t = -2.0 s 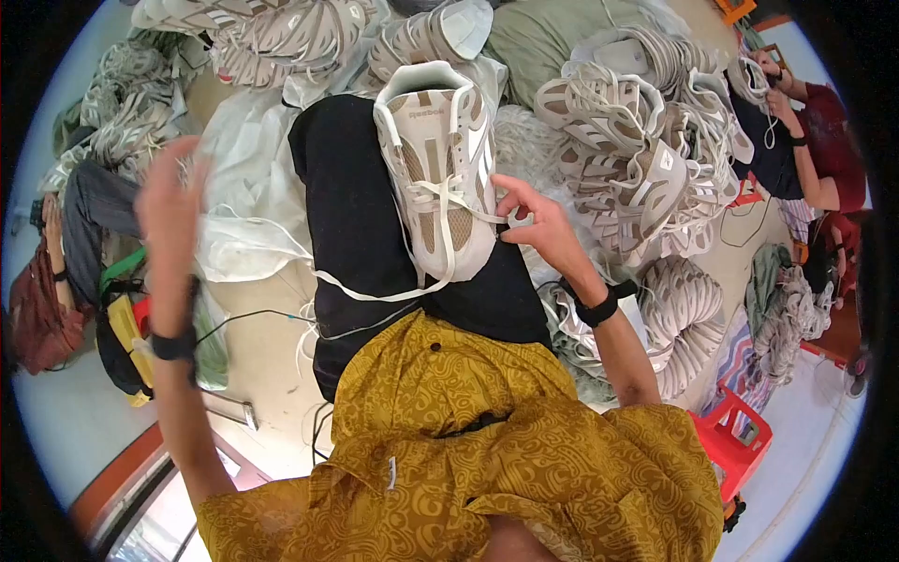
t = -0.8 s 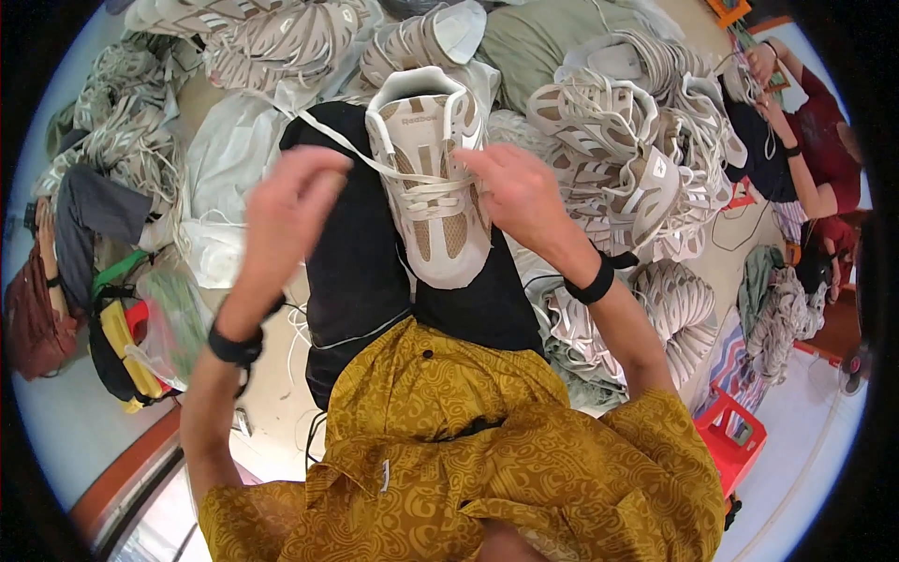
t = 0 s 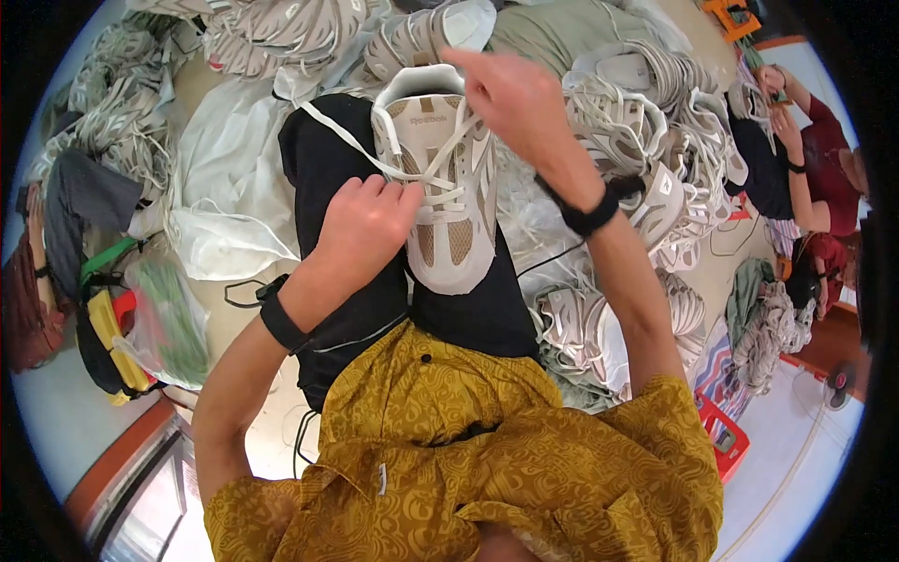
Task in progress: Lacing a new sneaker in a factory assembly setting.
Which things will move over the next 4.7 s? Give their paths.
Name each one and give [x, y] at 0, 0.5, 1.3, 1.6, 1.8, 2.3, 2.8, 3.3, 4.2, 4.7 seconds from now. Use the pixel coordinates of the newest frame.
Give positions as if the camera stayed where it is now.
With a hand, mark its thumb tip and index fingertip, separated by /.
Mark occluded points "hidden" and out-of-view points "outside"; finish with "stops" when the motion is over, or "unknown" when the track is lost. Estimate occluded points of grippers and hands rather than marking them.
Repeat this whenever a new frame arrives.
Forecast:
white shoelace: [435, 187] [429, 206] [444, 154] [444, 166] [442, 193] [444, 197] [442, 201] [433, 215] stops
left hand: [397, 205]/[407, 192] [408, 205]/[408, 195] [405, 209]/[404, 202] [407, 212]/[408, 201] [410, 208]/[411, 201] [412, 205]/[412, 199] [415, 205]/[413, 203] [417, 236]/[410, 238] [433, 255]/[420, 254] [396, 242]/[409, 229]
right hand: [472, 73]/[444, 48] [447, 200]/[429, 175] [425, 206]/[421, 183] [448, 223]/[430, 197] [495, 270]/[477, 239] [583, 349]/[581, 347] [548, 252]/[548, 201] [468, 224]/[445, 192] [462, 226]/[450, 168] [556, 356]/[538, 349]

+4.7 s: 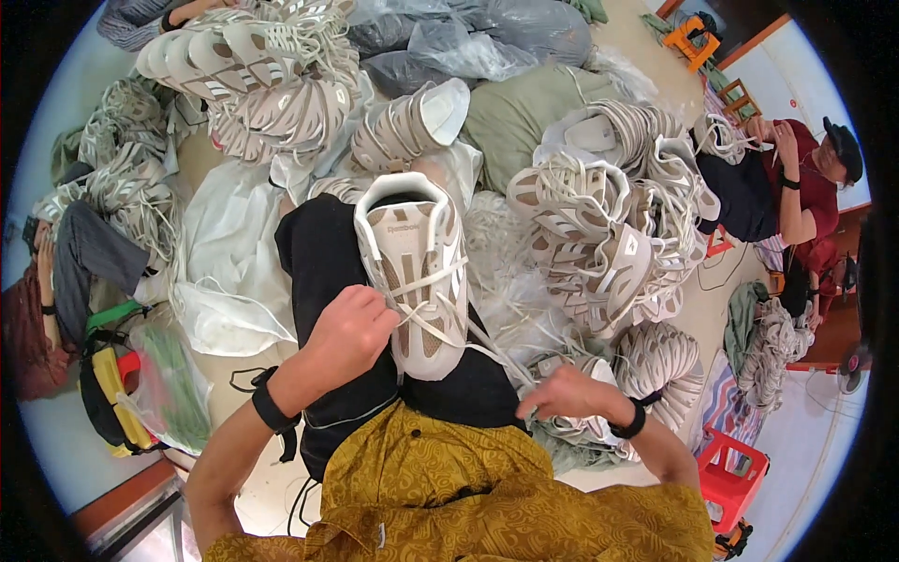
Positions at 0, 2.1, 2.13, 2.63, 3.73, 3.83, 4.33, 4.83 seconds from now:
white shoelace: [417, 298] [412, 328] [418, 322] [455, 275] [421, 300] [412, 295] [419, 301] [425, 306]
left hand: [383, 330]/[393, 318] [401, 323]/[401, 316] [401, 329]/[399, 323] [424, 375]/[425, 367] [397, 315]/[398, 330] [396, 341]/[391, 351] [399, 405]/[397, 407] [395, 320]/[401, 337]
right hand: [541, 420]/[523, 415] [424, 329]/[395, 292] [424, 329]/[395, 291] [393, 322]/[376, 301] [415, 382]/[404, 375] [419, 355]/[409, 341] [409, 352]/[397, 348] [419, 476]/[413, 470]

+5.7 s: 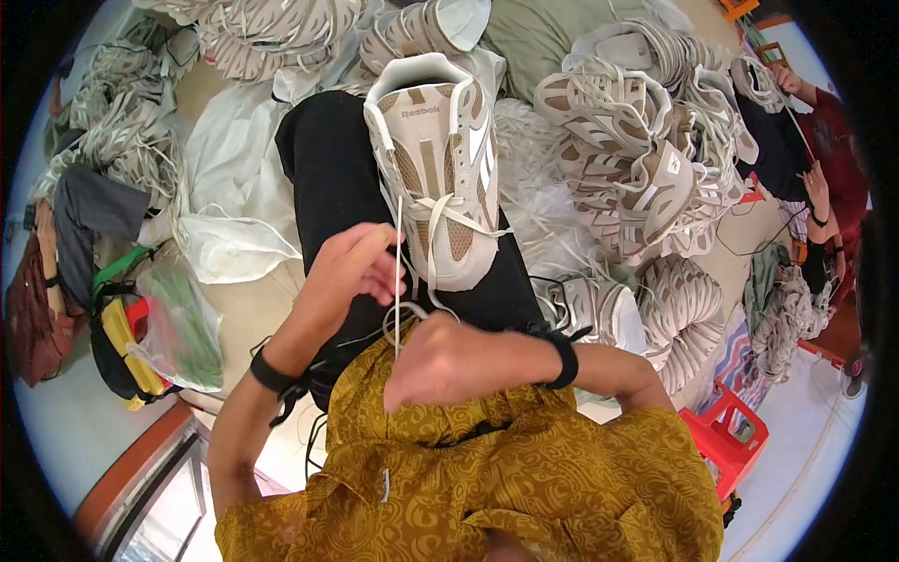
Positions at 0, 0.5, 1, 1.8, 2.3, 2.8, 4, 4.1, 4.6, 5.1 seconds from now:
white shoelace: [437, 211] [436, 206] [438, 204] [433, 191] [437, 188] [434, 187] [407, 200] [414, 206] [483, 261] [448, 196]
left hand: [382, 232]/[397, 244] [304, 279]/[320, 286] [252, 182]/[239, 158] [350, 160]/[369, 152] [152, 56]/[170, 42] [283, 87]/[279, 49] [35, 243]/[49, 230] [38, 235]/[54, 224] unknown
right hand: [404, 391]/[400, 394] [447, 323]/[431, 311] [511, 240]/[487, 192] [614, 87]/[602, 38] [621, 62]/[607, 23] [618, 40]/outside [380, 161]/[349, 143] [384, 160]/[355, 139] unknown

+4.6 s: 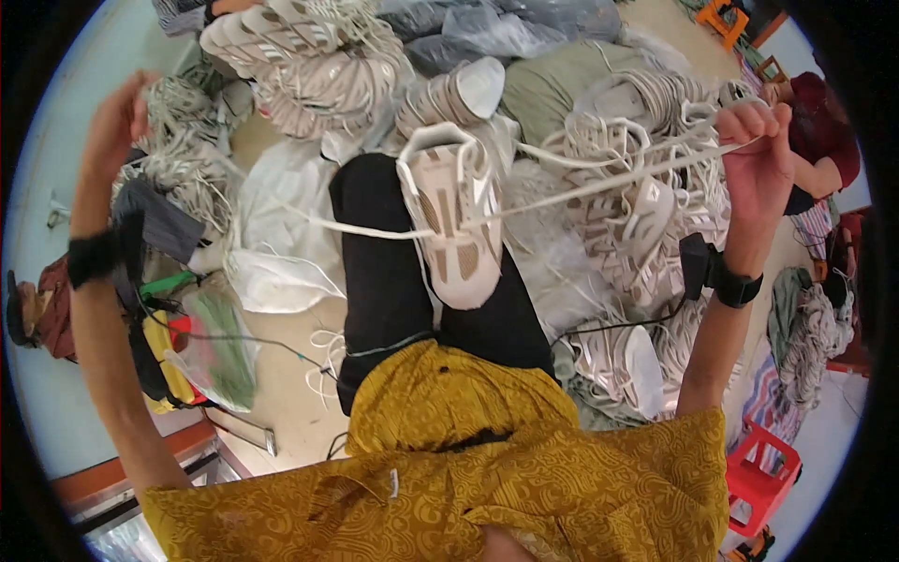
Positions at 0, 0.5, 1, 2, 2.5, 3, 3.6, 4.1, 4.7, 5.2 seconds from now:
left hand: [137, 73]/[158, 74] outside [546, 163]/[557, 98] [177, 227]/[190, 233] [382, 212]/[378, 178] [405, 186]/[402, 159] [402, 197]/[407, 171] [393, 241]/[400, 225] [349, 226]/[357, 206] [394, 212]/[413, 228]
right hand: [788, 136]/[783, 121] [826, 200]/[823, 184] [660, 127]/outside [514, 227]/[508, 220] [531, 182]/[524, 143] [439, 185]/[436, 152] [460, 189]/[452, 153] [487, 185]/[485, 143] [500, 212]/[492, 189] [500, 221]/[495, 196]

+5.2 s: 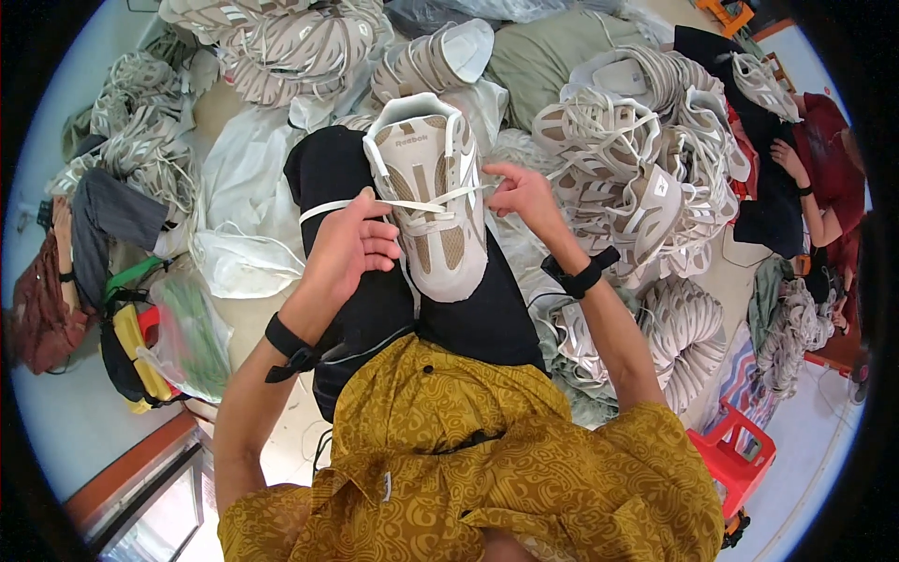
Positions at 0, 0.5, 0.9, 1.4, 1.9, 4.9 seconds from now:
white shoelace: [431, 209] [421, 213] [407, 212] [419, 211] [434, 213] [401, 240]
left hand: [369, 195]/[391, 212] [329, 193]/[348, 190] [265, 192]/[279, 182] [206, 207]/[222, 196] [159, 220]/[167, 220] [47, 376]/[46, 364]
right hand: [490, 202]/[483, 173] [492, 208]/[486, 181] [489, 189]/[480, 165] [634, 147]/[626, 103] [765, 168]/[755, 124] [841, 261]/[840, 245]

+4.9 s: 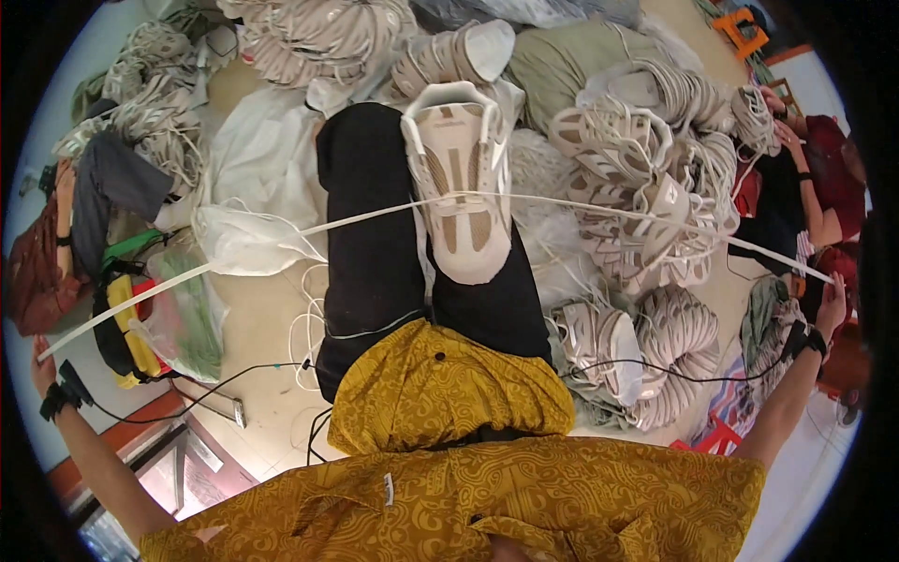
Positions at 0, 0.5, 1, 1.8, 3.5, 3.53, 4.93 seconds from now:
white shoelace: [458, 198] [460, 204] [443, 178] [444, 203] stops
right hand: [837, 280]/[836, 265] [849, 272]/[847, 259] [849, 249]/[846, 235] [457, 182]/[443, 158] [445, 187]/[435, 161] [446, 185]/[435, 161] [452, 167]/[441, 153]

